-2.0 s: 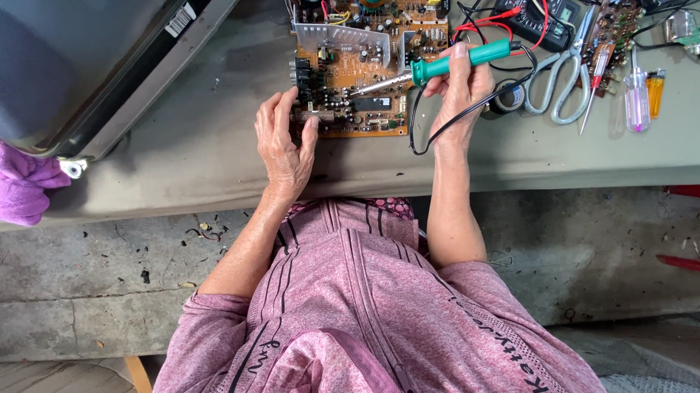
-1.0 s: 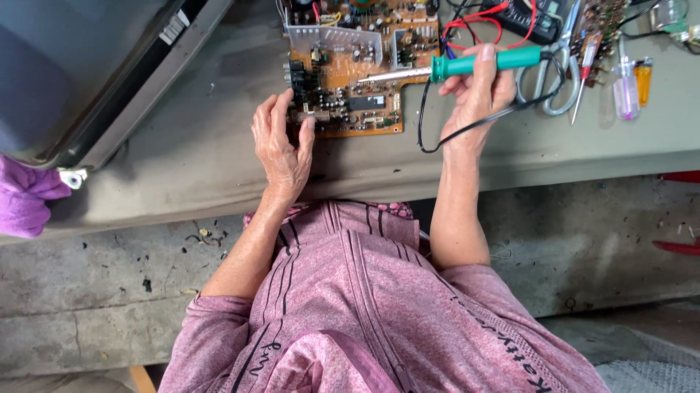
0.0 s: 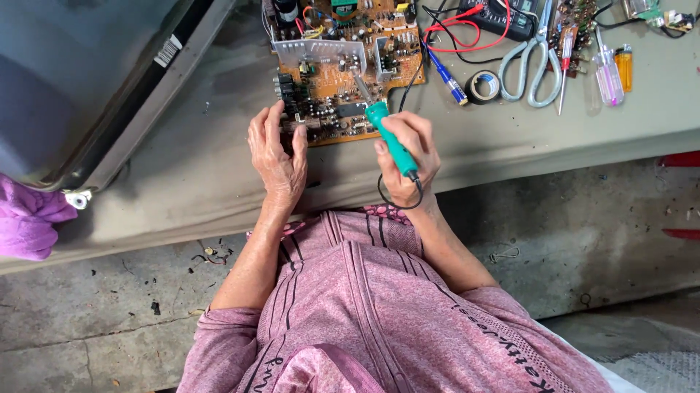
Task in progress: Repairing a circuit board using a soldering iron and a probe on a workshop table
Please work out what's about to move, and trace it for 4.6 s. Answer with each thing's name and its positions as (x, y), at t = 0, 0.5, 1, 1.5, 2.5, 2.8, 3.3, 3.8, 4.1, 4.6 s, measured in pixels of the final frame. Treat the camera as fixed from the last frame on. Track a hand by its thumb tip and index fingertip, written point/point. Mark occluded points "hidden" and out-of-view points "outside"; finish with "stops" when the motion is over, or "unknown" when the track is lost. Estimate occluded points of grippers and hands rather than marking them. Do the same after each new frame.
green-handled soldering iron: (384, 126) (373, 134) (361, 113) (343, 120) (318, 105) (322, 101) (324, 98) (324, 100) (323, 100) (306, 101)
left hand: (300, 129)/(282, 105) (300, 127)/(281, 103) (301, 123)/(282, 99) (324, 133)/(323, 105) (328, 98)/(327, 82) (332, 95)/(332, 80) (334, 92)/(333, 74) (334, 94)/(333, 78) (333, 95)/(332, 78) (315, 96)/(314, 80)
right hand: (381, 142)/(383, 121) (364, 148)/(366, 131) (346, 124)/(348, 112) (325, 125)/(324, 113) (383, 69)/(376, 49) (382, 69)/(375, 50) stops

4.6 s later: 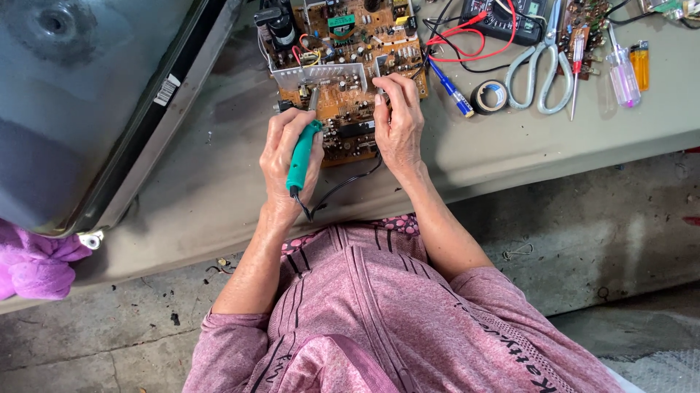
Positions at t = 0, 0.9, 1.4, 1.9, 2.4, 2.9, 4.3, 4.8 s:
green-handled soldering iron: (306, 139) (317, 147) (322, 151) (316, 147) (319, 147) (322, 145) (325, 148) (333, 137)
left hand: (315, 132)/(313, 118) (325, 140)/(324, 125) (328, 141)/(329, 126) (326, 140)/(324, 126) (329, 139)/(328, 125) (331, 139)/(331, 124) (337, 141)/(337, 126) (344, 134)/(343, 116)

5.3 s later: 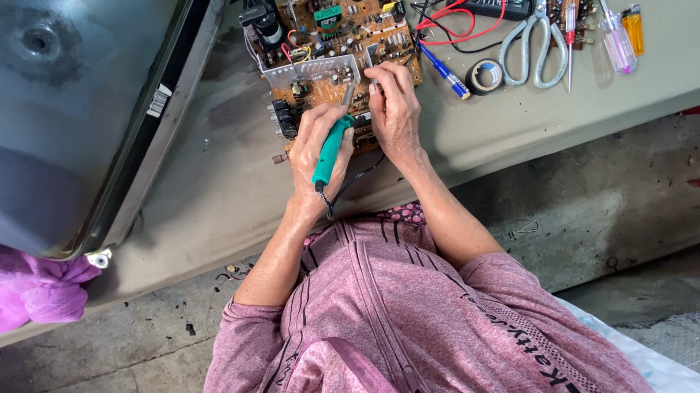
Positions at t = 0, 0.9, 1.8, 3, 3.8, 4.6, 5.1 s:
green-handled soldering iron: (336, 133) (338, 138) (472, 130) (426, 146) (412, 151) (385, 149) (384, 149)
left hand: (346, 129)/(344, 110) (349, 131)/(345, 114) (332, 145)/(314, 125) (313, 153)/(287, 131) stops
right hand: (377, 84)/(367, 73) (381, 118)/(378, 90) (480, 136)/(475, 133) (426, 154)/(426, 145) (407, 164)/(405, 155) (374, 164)/(372, 157) (377, 163)/(373, 156)

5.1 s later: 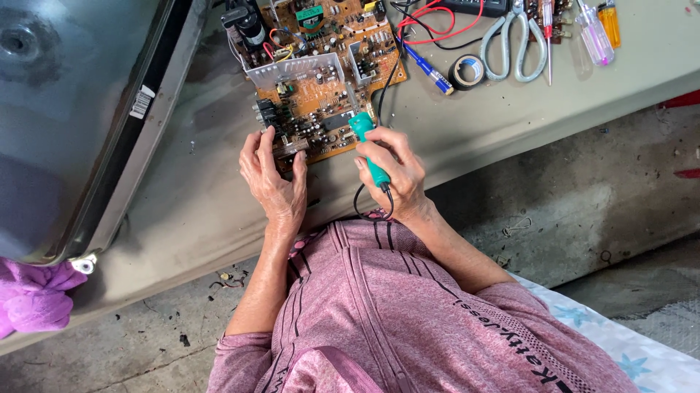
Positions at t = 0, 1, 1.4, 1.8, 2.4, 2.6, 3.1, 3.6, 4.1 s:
green-handled soldering iron: (365, 138) outside outside outside stops
blue tester screwdriver probe: (425, 67) (425, 67) (425, 67) (425, 67) (421, 61) (427, 62) (436, 47) (399, 43) (388, 13)
left hand: (300, 150)/(271, 129) (300, 155)/(274, 132) (300, 154)/(276, 129) (301, 153)/(276, 127) (300, 149)/(256, 117) (304, 153)/(256, 116) (256, 79)/(231, 51) (269, 68)/(266, 55) (277, 64)/(271, 58)
right hand: (360, 154)/(357, 148) outside outside (551, 2)/outside (436, 88)/(448, 71) (441, 77)/(448, 70) (457, 79)/(431, 78) (416, 78)/(405, 76) (406, 45)/(398, 39)

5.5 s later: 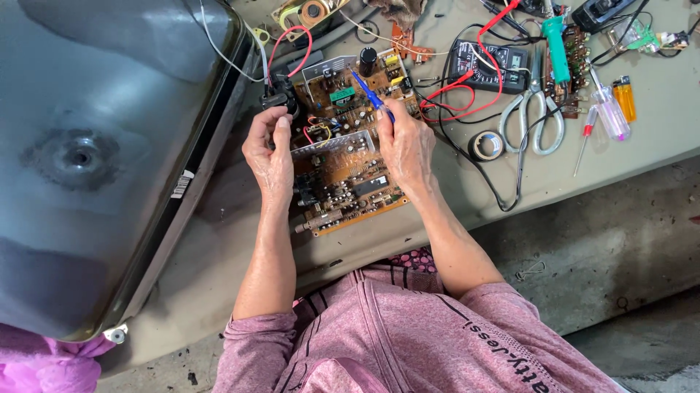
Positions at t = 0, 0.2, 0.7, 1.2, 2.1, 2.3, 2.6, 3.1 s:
blue tester screwdriver probe: (371, 95) (372, 97) (369, 92) (368, 96) (382, 110) (386, 110) (392, 111) (407, 99)
left hand: (283, 121)/(286, 110) (285, 121)/(288, 111) (287, 129)/(291, 119) (289, 133)/(295, 124) (397, 150)/(392, 130) (405, 138)/(394, 114) (402, 135)/(397, 115) (356, 105)/(367, 94)
right hand: (384, 111)/(380, 107) (382, 114)/(381, 108) (386, 118)/(384, 121) (380, 112)/(380, 111) (410, 156)/(396, 144) (413, 158)/(403, 146) (412, 154)/(405, 159) (422, 142)/(419, 145)

